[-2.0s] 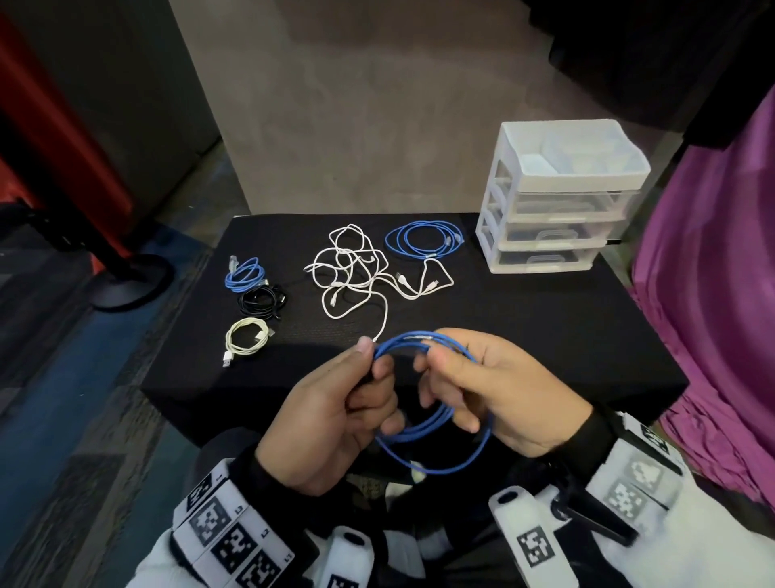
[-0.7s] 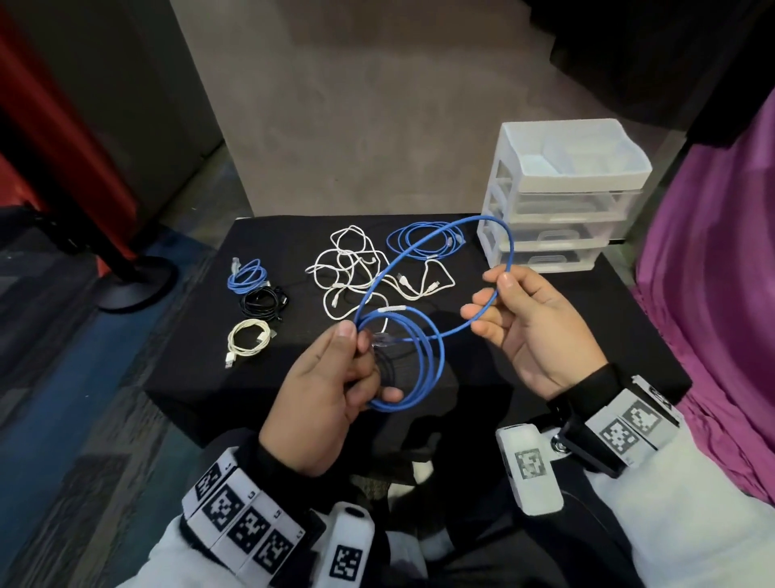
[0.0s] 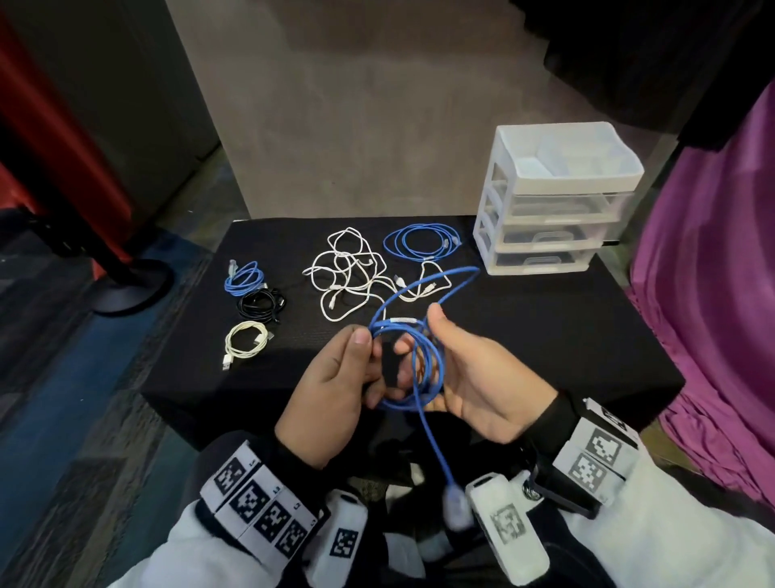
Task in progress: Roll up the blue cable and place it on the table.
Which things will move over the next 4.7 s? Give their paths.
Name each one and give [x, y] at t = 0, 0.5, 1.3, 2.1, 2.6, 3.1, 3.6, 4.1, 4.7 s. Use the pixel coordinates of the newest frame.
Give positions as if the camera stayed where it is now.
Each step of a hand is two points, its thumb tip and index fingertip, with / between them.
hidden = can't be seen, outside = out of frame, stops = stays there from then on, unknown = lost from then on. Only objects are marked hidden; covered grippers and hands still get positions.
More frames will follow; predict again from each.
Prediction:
blue network cable: [409, 355] [410, 355] [373, 307] [366, 337] [417, 388] [409, 368] [420, 371] [424, 367] [386, 358]
left hand: [363, 329]/[378, 359] [363, 326]/[376, 358] [326, 289]/[347, 304] [330, 313]/[350, 331] [381, 335]/[398, 374] [364, 325]/[386, 350] [378, 333]/[400, 363] [380, 331]/[397, 364] [339, 315]/[358, 345]
right hand: [421, 311]/[396, 348] [401, 405]/[398, 362] [457, 344]/[466, 337] [419, 375]/[425, 309] [468, 257]/[473, 259] [463, 338]/[459, 338] [432, 353]/[427, 355] [422, 370]/[409, 346] [438, 405]/[417, 386]

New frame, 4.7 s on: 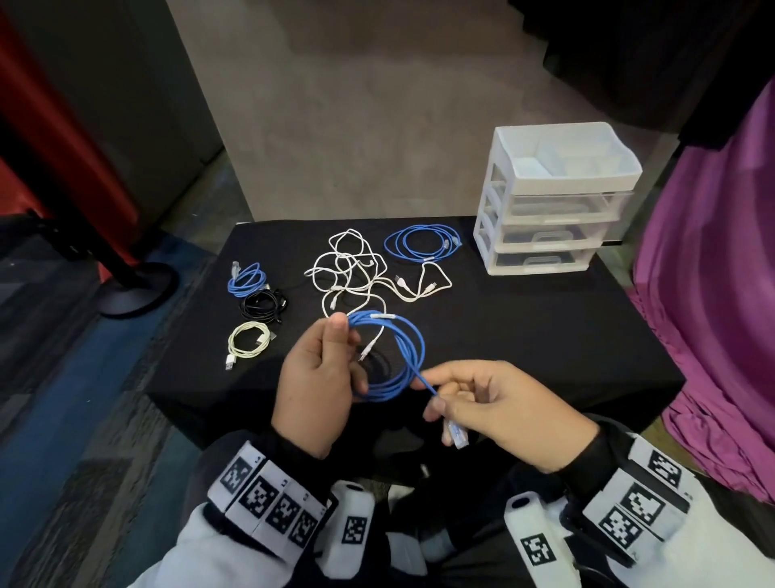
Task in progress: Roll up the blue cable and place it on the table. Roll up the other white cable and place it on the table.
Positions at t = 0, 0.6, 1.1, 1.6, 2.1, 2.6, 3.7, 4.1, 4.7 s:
blue network cable: [385, 356] [395, 356] [258, 280] [268, 270] stops
white USB cable: [346, 280] [346, 280] [346, 280] [346, 280] [346, 280] [346, 280] [377, 260] [346, 307] [417, 369]
left hand: [338, 313]/[357, 344] [361, 347]/[372, 338] [232, 284]/[237, 286] [245, 260]/[242, 272] [255, 240]/[251, 251] [392, 322]/[394, 332] [337, 272]/[354, 293] [267, 256]/[278, 266] [388, 325]/[406, 341]
right hand: [436, 403]/[416, 383] [422, 359]/[412, 353] [418, 367]/[412, 371] [421, 370]/[417, 375] [417, 266]/[419, 275] [429, 270]/[425, 267] [415, 249]/[412, 259] [393, 315]/[385, 323] [412, 315]/[421, 317]

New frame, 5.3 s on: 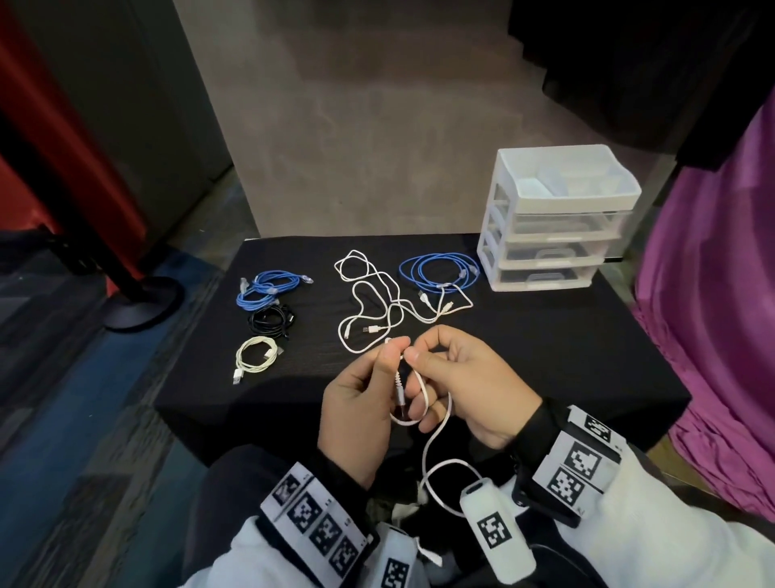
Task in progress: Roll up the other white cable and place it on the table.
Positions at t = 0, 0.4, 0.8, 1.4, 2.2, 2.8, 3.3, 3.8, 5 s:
white USB cable: [420, 402] [417, 393] [414, 397] [361, 365] [362, 365] [406, 394] [354, 360] [397, 385] [379, 366]
left hand: [395, 345]/[417, 347] [397, 371]/[388, 364] [381, 355]/[394, 385] [331, 330]/[346, 347] [333, 333]/[351, 353] [398, 384]/[407, 405] [328, 334]/[340, 347] [373, 361]/[391, 373] [353, 342]/[373, 358]
right hand: [407, 349]/[413, 358] [417, 348]/[422, 354] [410, 353]/[413, 358] [399, 416]/[401, 444] [427, 362]/[429, 378] [412, 397]/[412, 404] [412, 403]/[399, 417] [435, 363]/[419, 366] [415, 424]/[422, 427]

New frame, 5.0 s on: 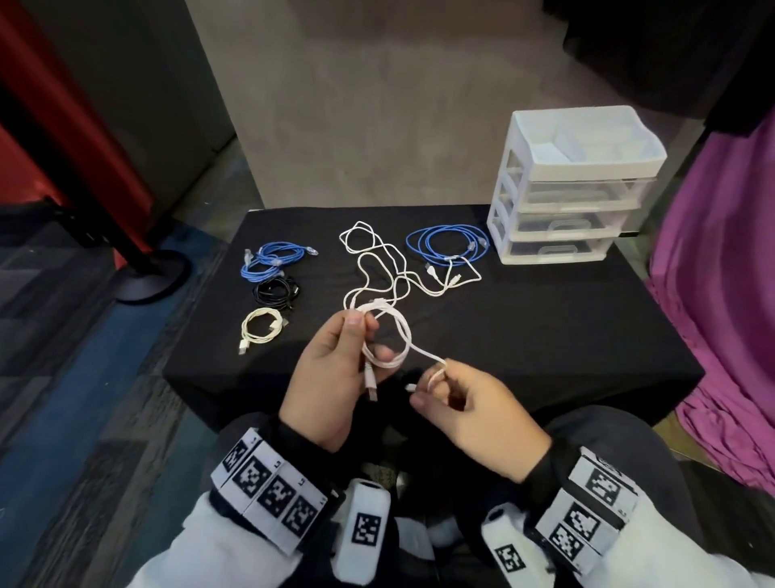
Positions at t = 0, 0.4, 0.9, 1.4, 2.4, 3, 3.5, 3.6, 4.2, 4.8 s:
white USB cable: [384, 337] [393, 335] [393, 358] [424, 407] [415, 379] [401, 384] [409, 376] [413, 370] [222, 312] [229, 315]
left hand: [357, 312]/[378, 328] [361, 316]/[386, 326] [369, 331]/[392, 341] [403, 360]/[417, 385] [403, 340]/[418, 362] [389, 343]/[408, 378] [401, 338]/[418, 364] [402, 346]/[412, 361] [211, 299]/[214, 306] [242, 303]/[239, 299]
right hand: [420, 395]/[427, 399] [425, 357]/[410, 350] [418, 370]/[417, 325] [425, 333]/[429, 334] [420, 372]/[415, 351] [413, 383]/[407, 365] [430, 345]/[424, 340] [432, 343]/[426, 335] [441, 333]/[444, 330] [413, 308]/[421, 293]

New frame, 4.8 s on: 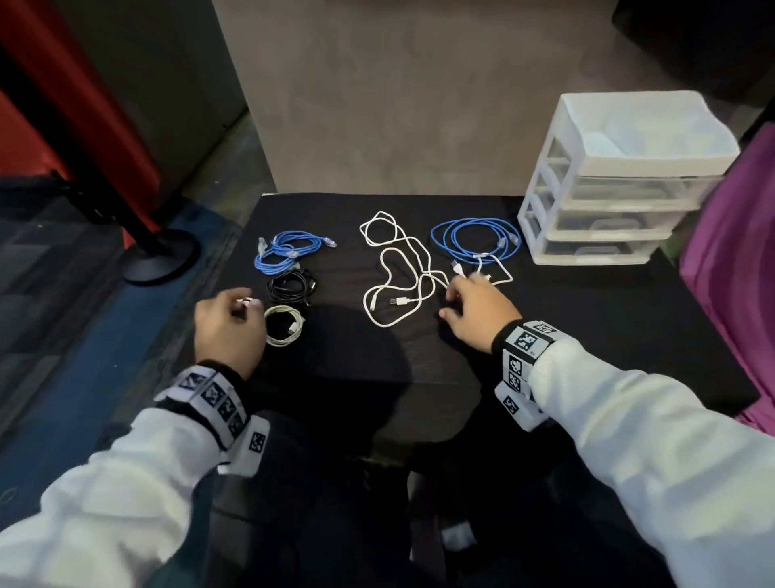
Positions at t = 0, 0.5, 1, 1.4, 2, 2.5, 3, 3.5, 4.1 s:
white USB cable: [402, 287] [425, 317] [359, 302] [438, 275] [468, 265] [523, 249] [481, 286] [470, 251] [603, 215]
thin white USB cable: [409, 246] [440, 268] [481, 282] [505, 306] stops
left hand: [256, 300]/[253, 295] [429, 351]/[424, 339] [315, 280]/[331, 301] [404, 269]/[423, 287] [416, 245]/[436, 262] [431, 278]/[444, 304] [370, 323]/[365, 352] [353, 313]/[361, 305] [483, 439]/[494, 442]
right hand: [439, 311]/[448, 294] [480, 333]/[491, 340] [587, 271]/[579, 278] [496, 310]/[503, 287] [526, 319]/[525, 299] [595, 236]/[577, 260] [625, 245]/[611, 258] [607, 248]/[596, 263] [613, 245]/[617, 243]

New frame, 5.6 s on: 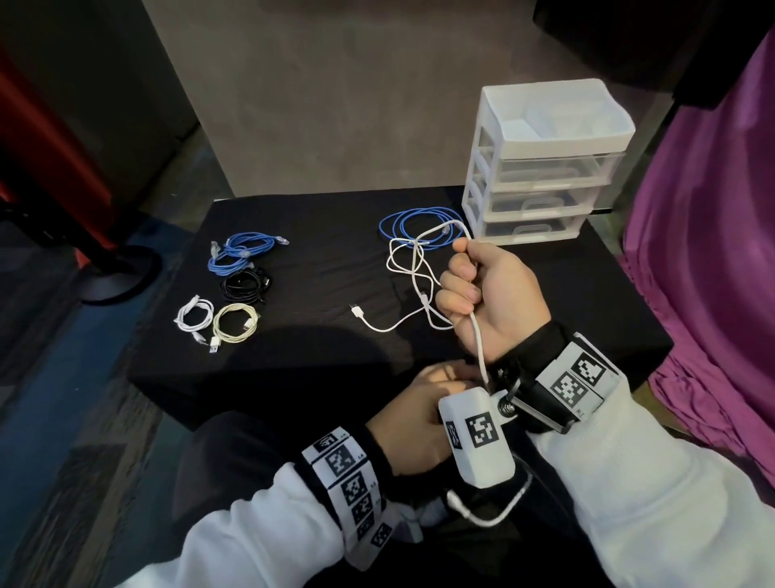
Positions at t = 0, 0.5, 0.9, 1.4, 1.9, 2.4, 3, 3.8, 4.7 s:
white USB cable: [465, 242] [399, 312] [416, 284] [367, 347] [411, 365] [403, 370] [402, 370] [412, 380] [393, 374]
left hand: [478, 424]/[489, 413] [380, 321]/[387, 331] [345, 315]/[351, 347] [321, 286]/[341, 315] [384, 344]/[404, 378] [375, 341]/[401, 337] [383, 353]/[387, 332] [399, 358]/[407, 377] [377, 352]/[391, 381]
right hand: [458, 252]/[458, 249] [384, 345]/[390, 256] [464, 270]/[457, 276] [400, 414]/[394, 416] [408, 360]/[425, 360] [415, 333]/[411, 337] [402, 369]/[402, 332] [422, 319]/[416, 323] [398, 369]/[400, 381]

